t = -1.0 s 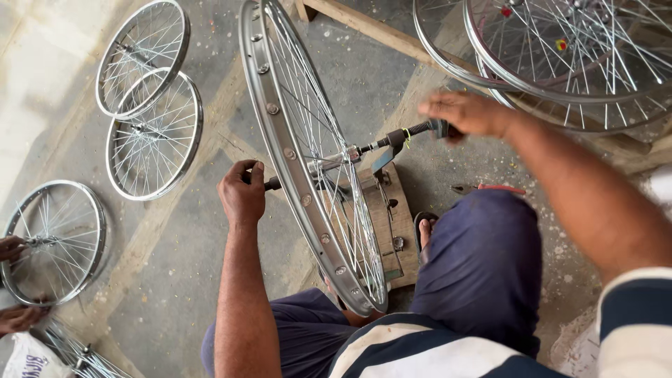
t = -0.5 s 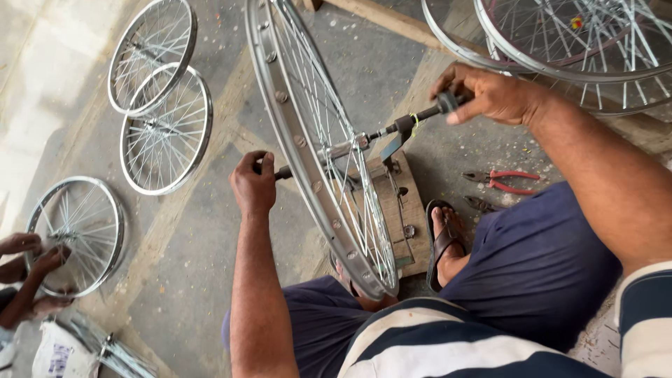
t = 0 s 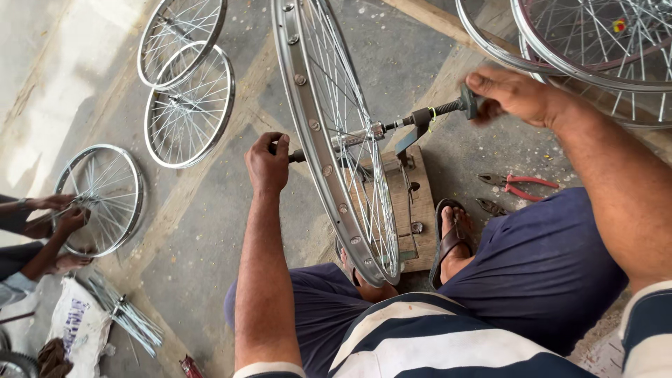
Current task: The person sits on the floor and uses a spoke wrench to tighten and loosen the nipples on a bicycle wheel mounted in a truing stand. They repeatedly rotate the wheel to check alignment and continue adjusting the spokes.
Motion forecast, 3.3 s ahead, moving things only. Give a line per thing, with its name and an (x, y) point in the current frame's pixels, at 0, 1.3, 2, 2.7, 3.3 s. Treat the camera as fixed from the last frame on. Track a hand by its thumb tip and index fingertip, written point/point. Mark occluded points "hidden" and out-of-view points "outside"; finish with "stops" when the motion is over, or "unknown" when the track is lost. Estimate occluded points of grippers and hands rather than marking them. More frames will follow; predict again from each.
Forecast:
large silver spoked bicycle wheel: (341, 139) (357, 102) (242, 191) (398, 101) outside
truing stand with wooden base: (397, 200) (383, 176) (382, 186) (382, 186) (388, 190)
left hand: (285, 136)/(282, 137) (350, 70)/(319, 56) (133, 204)/(184, 133) (342, 113)/(317, 76) (341, 138)/(317, 128)
right hand: (465, 90)/(452, 92) (455, 69)/(440, 47) (390, 211)/(362, 146) (529, 162)/(539, 91) (583, 46)/(643, 1)

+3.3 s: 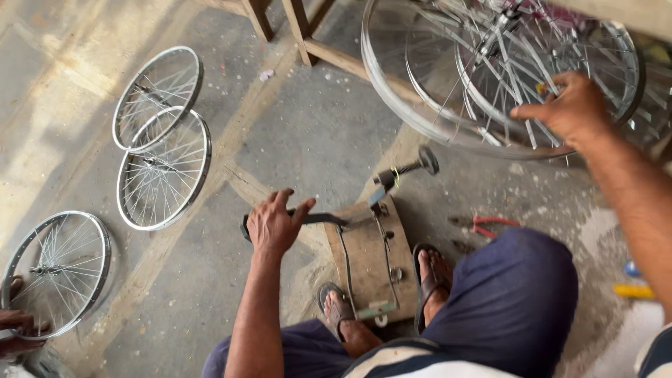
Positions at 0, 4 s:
left hand: (313, 201)/(289, 192) (378, 233)/(370, 219)

